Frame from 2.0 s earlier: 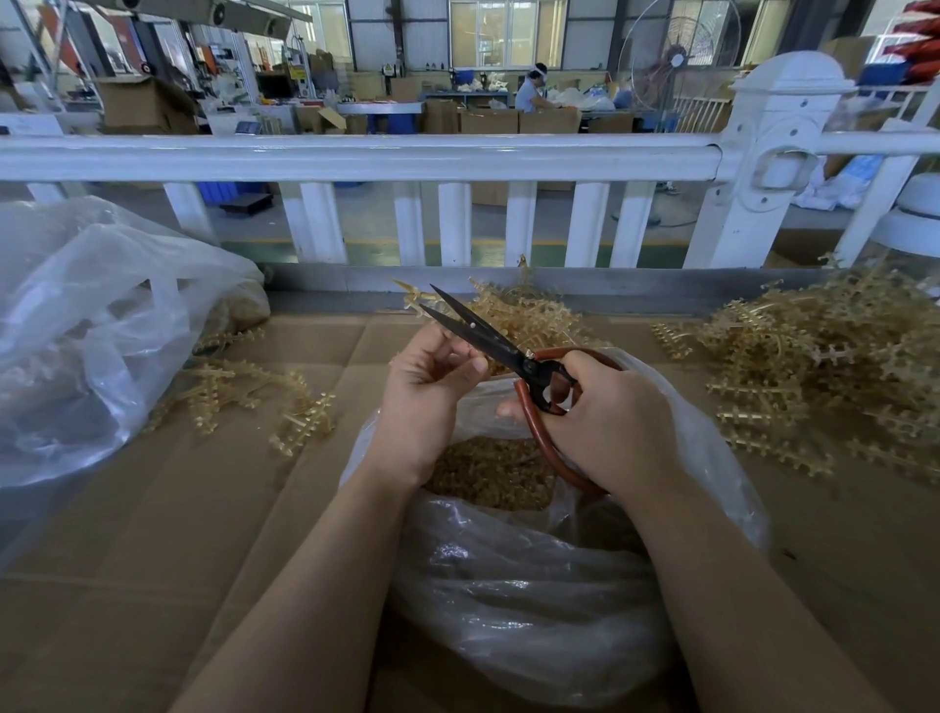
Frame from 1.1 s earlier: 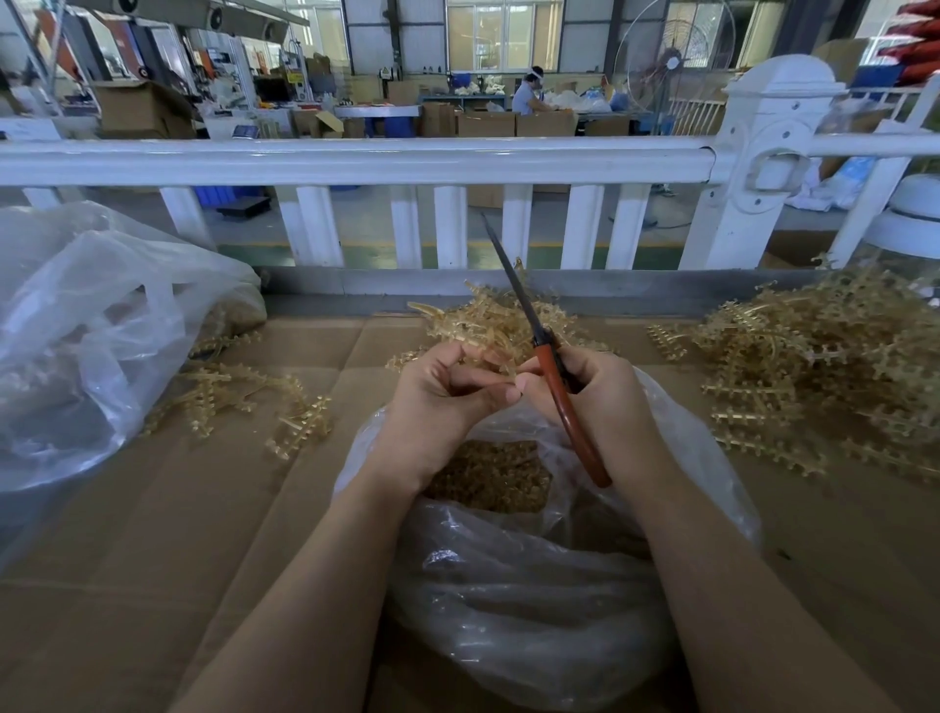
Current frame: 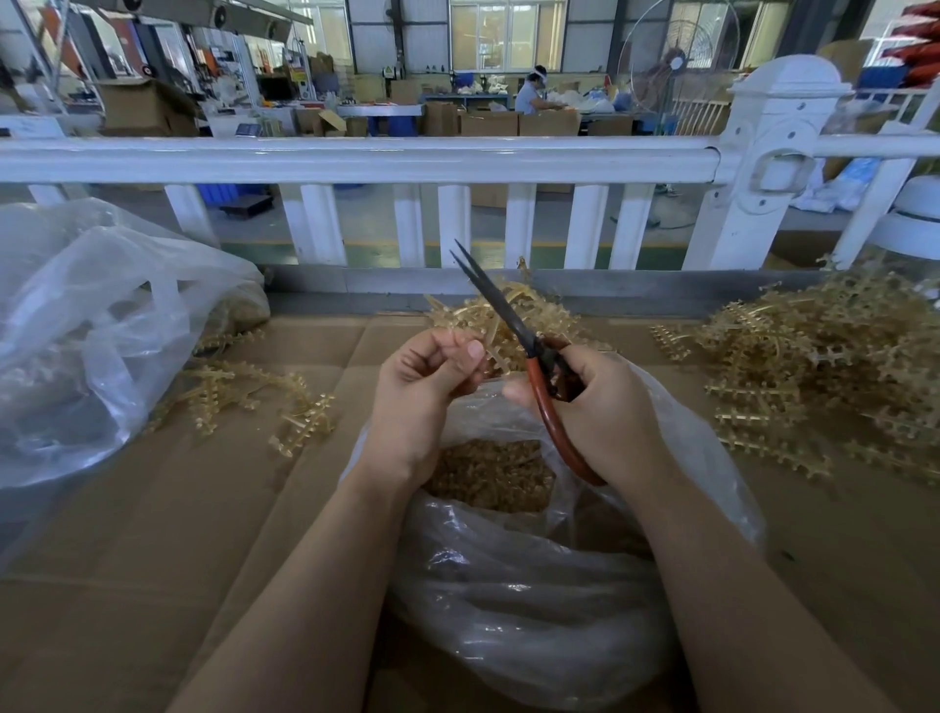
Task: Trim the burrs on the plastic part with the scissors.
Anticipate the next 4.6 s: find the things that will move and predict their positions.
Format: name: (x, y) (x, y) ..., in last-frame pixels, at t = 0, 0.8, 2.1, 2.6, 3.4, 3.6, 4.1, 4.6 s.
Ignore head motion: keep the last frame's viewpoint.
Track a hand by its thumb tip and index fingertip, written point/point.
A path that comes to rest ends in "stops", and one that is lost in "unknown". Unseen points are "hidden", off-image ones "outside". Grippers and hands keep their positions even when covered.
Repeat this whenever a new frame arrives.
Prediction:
gold plastic sprig: (485, 338) (464, 336) (472, 334) (473, 336) stops
left hand: (485, 352)/(487, 353) (468, 353)/(472, 351) (473, 351)/(476, 356) (488, 357)/(491, 362) (466, 344)/(470, 348) (464, 344)/(471, 345) (472, 346)/(482, 347) (471, 351)/(478, 346)
right hand: (500, 384)/(528, 380) (495, 402)/(543, 388) (501, 391)/(554, 395) (500, 386)/(547, 383) (506, 390)/(551, 389) (509, 388)/(549, 386) (506, 390)/(547, 382) (509, 391)/(542, 378)

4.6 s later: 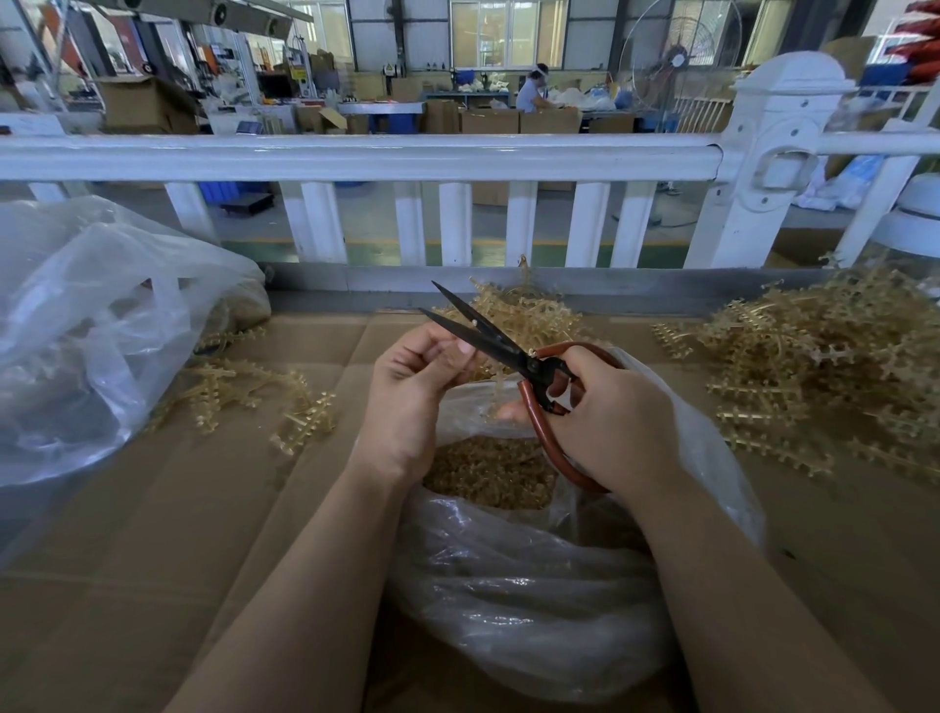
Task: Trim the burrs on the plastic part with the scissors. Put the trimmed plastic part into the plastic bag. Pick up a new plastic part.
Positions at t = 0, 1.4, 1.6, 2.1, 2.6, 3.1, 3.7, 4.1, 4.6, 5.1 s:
red-handled scissors: (532, 366) (547, 354) (555, 352) (556, 348) (547, 356) (532, 368) (564, 340) (586, 322) (618, 309) (610, 315)
gold plastic sprig: (476, 341) (435, 333) (362, 311) (309, 379) (304, 407) stops
gold plastic sprig: hidden hidden hidden hidden hidden (466, 358) (492, 334) (511, 341) (515, 335) (465, 304)
left hand: (472, 349)/(479, 344) (426, 329)/(424, 322) (338, 322)/(337, 316) (283, 372)/(275, 375) (475, 372)/(472, 321) (487, 375)/(483, 361) (464, 357)/(474, 354) (522, 389)/(529, 398) (512, 365)/(469, 322) (444, 325)/(446, 336)
right hand: (510, 389)/(543, 377) (514, 381)/(555, 375) (522, 377)/(559, 373) (517, 379)/(563, 372) (514, 382)/(562, 380) (528, 387)/(554, 383) (538, 365)/(548, 379) (548, 356)/(551, 370) (564, 341)/(557, 359) (566, 353)/(553, 349)

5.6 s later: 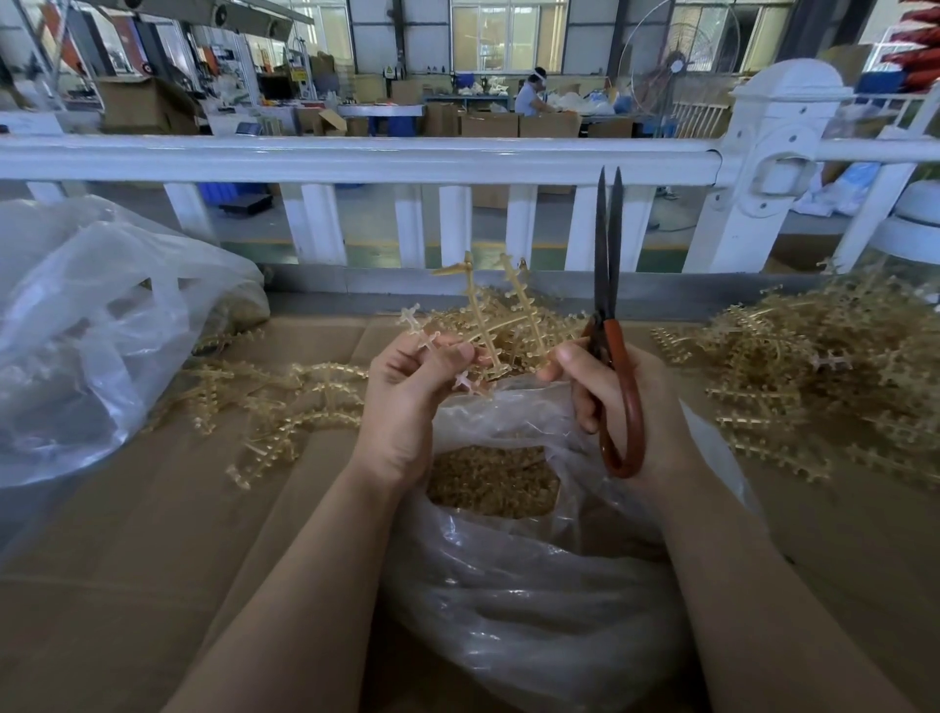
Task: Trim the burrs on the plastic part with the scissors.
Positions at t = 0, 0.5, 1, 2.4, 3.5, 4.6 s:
red-handled scissors: (607, 322) (589, 326) (601, 321) (619, 314) (592, 327) (543, 342)
gold plastic sprig: (488, 323) (498, 328) (498, 329) (479, 352) (485, 354) (492, 337)
left hand: (472, 352)/(471, 351) (499, 371)/(492, 359) (497, 374)/(482, 345) (478, 344)/(512, 388) (516, 368)/(521, 374) (490, 357)/(495, 360)
right hand: (555, 342)/(551, 359) (532, 367)/(543, 372) (543, 363)/(552, 354) (562, 352)/(565, 347) (536, 372)/(547, 372) (504, 378)/(525, 363)

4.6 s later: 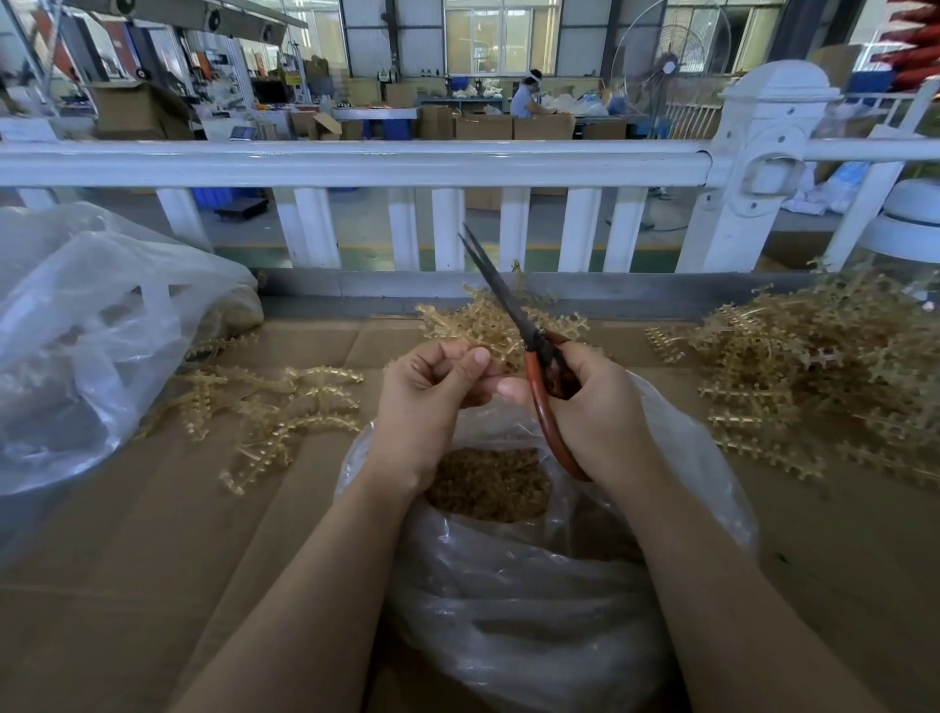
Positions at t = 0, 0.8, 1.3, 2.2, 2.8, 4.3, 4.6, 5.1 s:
red-handled scissors: (535, 343) (525, 377) (526, 375) (528, 372) (527, 370) (533, 348) (534, 346) (526, 367)
gold plastic sprig: (485, 338) (458, 328) (454, 329) (467, 330) (467, 325) (482, 344) (481, 334) (475, 317)
left hand: (482, 358)/(488, 361) (460, 354)/(468, 341) (459, 352)/(465, 345) (469, 353)/(476, 348) (465, 358)/(471, 368) (510, 385)/(498, 381) (498, 367)/(498, 376) (466, 347)/(470, 361)
right hand: (496, 379)/(518, 364) (490, 413)/(532, 391) (491, 408)/(536, 389) (500, 400)/(549, 392) (497, 400)/(547, 389) (516, 381)/(523, 383) (517, 377)/(523, 379) (492, 403)/(541, 382)

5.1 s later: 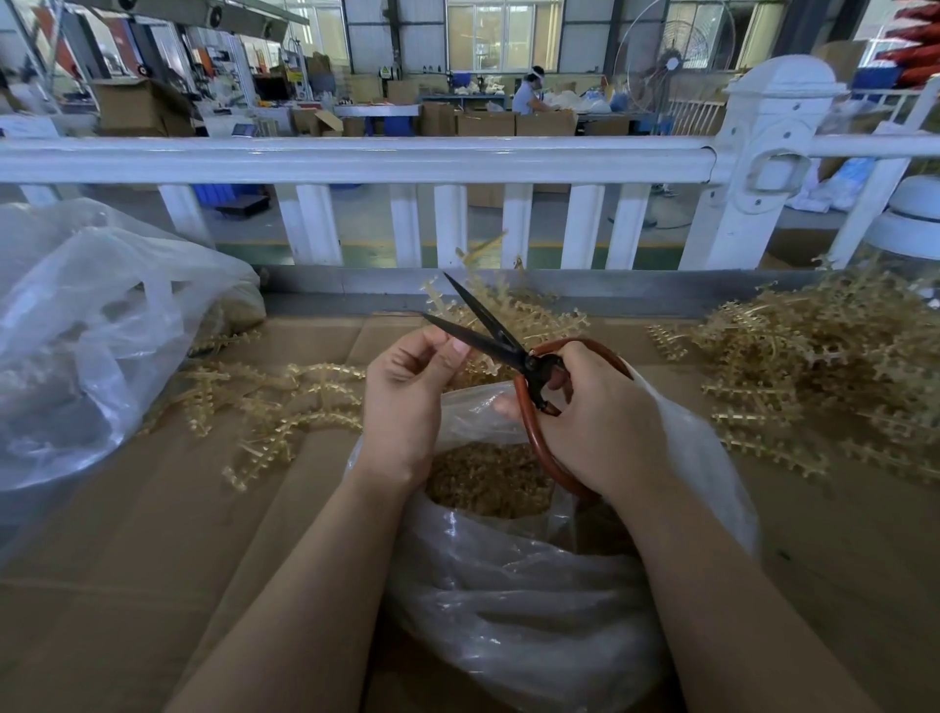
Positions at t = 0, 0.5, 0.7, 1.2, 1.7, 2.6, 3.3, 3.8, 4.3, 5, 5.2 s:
gold plastic sprig: (477, 313) (468, 315) (469, 314) (468, 314) (482, 332) (483, 317) (480, 319) (480, 319) (483, 319) (484, 324) (483, 341)
left hand: (469, 343)/(473, 357) (472, 346)/(486, 356) (467, 346)/(481, 349) (465, 342)/(477, 340) (490, 361)/(495, 371) (475, 352)/(476, 348) (467, 355)/(466, 364) (466, 352)/(471, 359) (472, 356)/(480, 356) (477, 353)/(476, 356) (484, 362)/(486, 363)
right hand: (494, 399)/(544, 379) (493, 398)/(543, 382) (493, 394)/(548, 390) (494, 392)/(546, 386) (510, 372)/(529, 393) (491, 397)/(523, 382) (489, 400)/(539, 387) (489, 394)/(542, 393) (490, 395)/(531, 381) (489, 393)/(532, 391) (505, 376)/(530, 396)

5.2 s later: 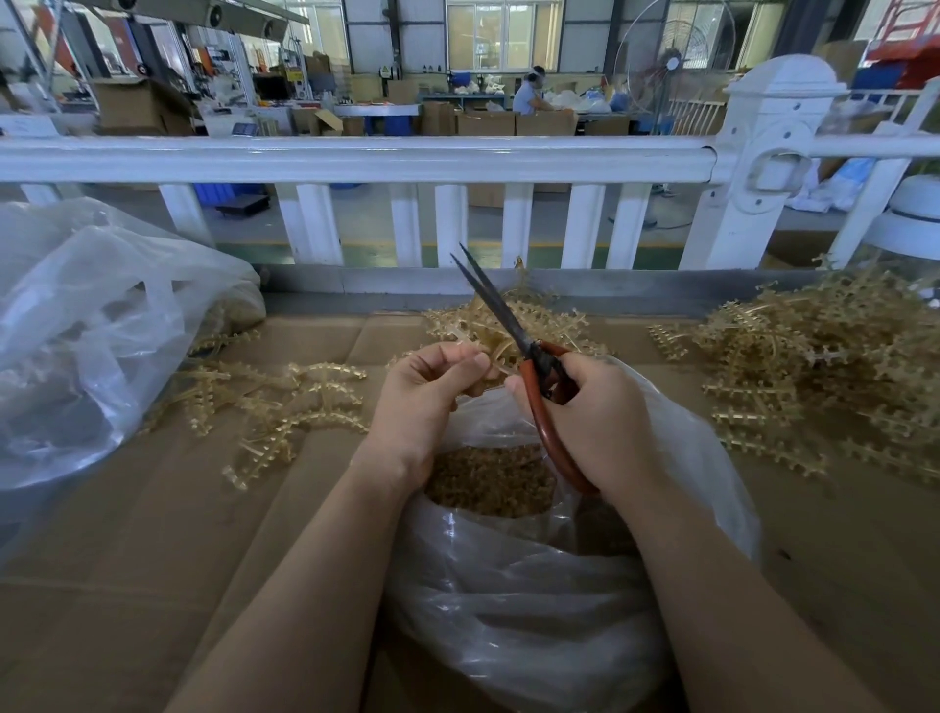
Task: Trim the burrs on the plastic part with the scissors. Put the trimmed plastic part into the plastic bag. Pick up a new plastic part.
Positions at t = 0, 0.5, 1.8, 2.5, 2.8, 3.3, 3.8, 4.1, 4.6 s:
red-handled scissors: (532, 351) (538, 345) (521, 370) (519, 368) (553, 338) (570, 326) (573, 322) (584, 317) (569, 324)
gold plastic sprig: (485, 341) (491, 344) (476, 347) (476, 346) (471, 341) (489, 343) (494, 335) (483, 346) (471, 356)
left hand: (485, 362)/(488, 363) (478, 350)/(482, 353) (465, 352)/(478, 351) (450, 347)/(463, 348) (428, 339)/(443, 341) (432, 343)/(448, 341) (437, 333)/(456, 337) (491, 339)/(487, 347) (499, 372)/(512, 385)
right hand: (507, 376)/(532, 396) (526, 371)/(538, 388) (491, 398)/(544, 400) (488, 396)/(534, 394) (520, 360)/(538, 390) (532, 363)/(538, 370) (523, 375)/(545, 365) (528, 370)/(552, 365) (516, 381)/(538, 376)

